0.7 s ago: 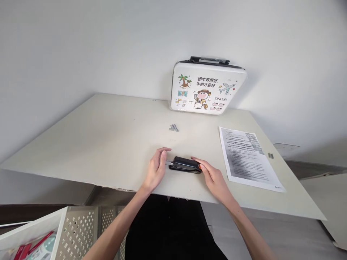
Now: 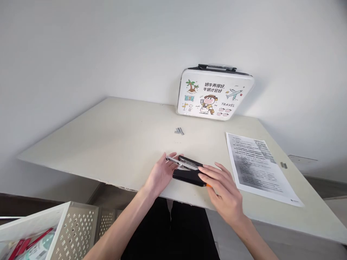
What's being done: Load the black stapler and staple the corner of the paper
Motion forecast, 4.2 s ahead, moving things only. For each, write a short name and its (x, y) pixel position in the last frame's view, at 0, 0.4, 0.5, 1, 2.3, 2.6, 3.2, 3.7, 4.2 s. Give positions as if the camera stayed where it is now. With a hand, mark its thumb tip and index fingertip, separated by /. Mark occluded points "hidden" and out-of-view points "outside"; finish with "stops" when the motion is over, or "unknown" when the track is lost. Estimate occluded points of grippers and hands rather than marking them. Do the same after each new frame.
black stapler with orange button: (191, 172) (189, 172) (190, 172) (201, 167) (174, 132) stops
silver staple strip: hidden hidden (166, 163) hidden (160, 161) (176, 161) hidden hidden (287, 172)
left hand: (165, 151)/(178, 154) (165, 156)/(173, 156) (165, 156)/(172, 155) (172, 163)/(176, 152) (158, 152)/(167, 152) (161, 152)/(171, 152) (165, 151)/(171, 151) (163, 152)/(169, 152) (162, 153)/(167, 152)
right hand: (207, 181)/(198, 177) (205, 180)/(196, 181) (207, 179)/(198, 180) (216, 177)/(208, 170) (162, 163)/(159, 160) (177, 162)/(173, 162) (292, 169)/(292, 171) (269, 160)/(267, 156) (226, 159)/(226, 147)

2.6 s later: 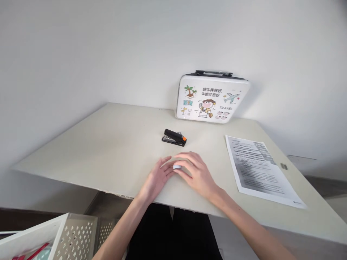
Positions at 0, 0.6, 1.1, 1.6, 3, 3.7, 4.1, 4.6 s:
printed paper sheets: (258, 168) (258, 168) (258, 168) (253, 163) (252, 162) (221, 184) (195, 190) (158, 182)
silver staple strip: (177, 167) hidden hidden (292, 175) stops
left hand: (163, 157)/(172, 158) (167, 157)/(172, 156) (164, 158)/(170, 157) (163, 159)/(168, 158) (164, 157)/(168, 158) (161, 158)/(166, 160) (172, 167)/(178, 167) (156, 173)/(159, 160)
right hand: (179, 168)/(175, 168) (293, 171)/(293, 172) (270, 162)/(268, 159) (228, 163)/(227, 150) (253, 171)/(254, 157) (227, 193)/(226, 171) (200, 199)/(198, 175) (171, 175)/(170, 157)

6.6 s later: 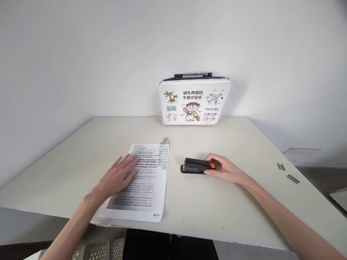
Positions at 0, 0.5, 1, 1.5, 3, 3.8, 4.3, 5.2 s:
silver staple strip: (167, 140) (167, 140) (167, 140) (167, 140) (171, 157) (174, 167) hidden hidden
left hand: (138, 172)/(141, 158) (173, 171)/(179, 162) (188, 170)/(187, 167) (183, 169)/(181, 168) (171, 154)/(172, 161) (177, 168)/(178, 166) (178, 169)/(179, 167) (189, 174)/(185, 171)
right hand: (206, 171)/(208, 168) (209, 156)/(200, 161) (209, 156)/(202, 161) (201, 170)/(201, 166) stops

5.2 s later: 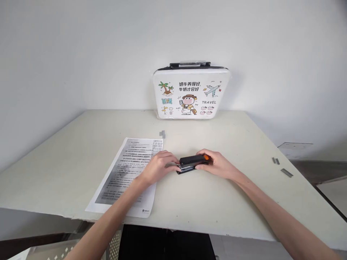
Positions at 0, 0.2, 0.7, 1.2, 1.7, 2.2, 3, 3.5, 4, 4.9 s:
printed paper sheets: (132, 175) (132, 175) (132, 175) (132, 176) (140, 189) (155, 186) (164, 189) (168, 185) stops
left hand: (182, 169)/(179, 167) (184, 163)/(180, 161) (187, 170)/(180, 164) (149, 215)/(152, 179) (147, 228)/(163, 204) (161, 227)/(185, 202) (185, 210)/(183, 174) (189, 182)/(187, 158) (189, 179)/(187, 156) (188, 178)/(186, 157)
right hand: (197, 166)/(196, 160) (197, 165)/(197, 159) (197, 165)/(196, 161) (196, 166)/(196, 161) (196, 166)/(196, 162) (196, 167)/(196, 161) (198, 156)/(194, 155) (177, 150)/(177, 150) (177, 152)/(176, 148) (179, 156)/(176, 149)

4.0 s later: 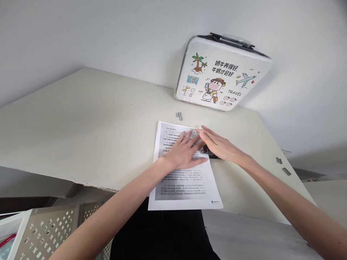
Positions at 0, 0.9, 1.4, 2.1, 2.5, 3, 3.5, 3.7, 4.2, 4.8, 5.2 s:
black stapler with orange button: (211, 152) (211, 149) (216, 149) (214, 151) (220, 144) (233, 138) (237, 136) (236, 136) (199, 135) (195, 135) (195, 135)
printed paper sheets: (182, 164) (182, 164) (182, 164) (182, 164) (154, 170) (218, 156) (251, 150) (249, 152) stops
left hand: (208, 161)/(205, 140) (207, 160)/(203, 141) (207, 160)/(203, 140) (184, 163)/(187, 145) (136, 183)/(144, 155) (213, 175)/(210, 148) (242, 163)/(241, 149) (235, 158)/(236, 149) (181, 119)/(170, 126) (177, 121)/(165, 125) (169, 109)/(164, 123)
right hand: (201, 133)/(195, 130) (198, 138)/(192, 131) (197, 140)/(191, 131) (220, 151)/(215, 147) (222, 149)/(223, 145) (236, 142)/(236, 139) (241, 139)/(241, 135) (241, 139)/(240, 136) (201, 138)/(202, 136) (211, 129)/(200, 134) (211, 130)/(201, 136)

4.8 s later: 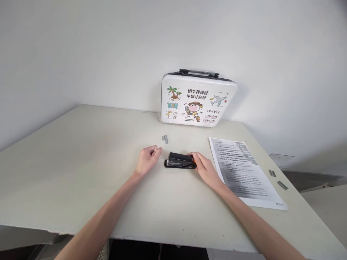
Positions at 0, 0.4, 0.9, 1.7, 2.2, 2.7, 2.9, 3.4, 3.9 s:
black stapler with orange button: (181, 161) (180, 161) (183, 161) (184, 161) (187, 159) (192, 156) (192, 156) (190, 156) (180, 147)
left hand: (161, 149)/(149, 155) (151, 140)/(149, 153) (154, 139)/(161, 146) (160, 146)/(170, 149) (170, 153)/(175, 154) (172, 153)/(175, 147) (177, 159)/(182, 152) (157, 144)/(160, 147) (154, 142)/(157, 146)
right hand: (194, 154)/(186, 158) (194, 155)/(187, 160) (186, 165)/(187, 161) (194, 164)/(185, 169) (201, 162)/(189, 165) (205, 161)/(196, 157) (202, 161)/(196, 158) (190, 160)/(195, 155) (182, 152)/(185, 146)

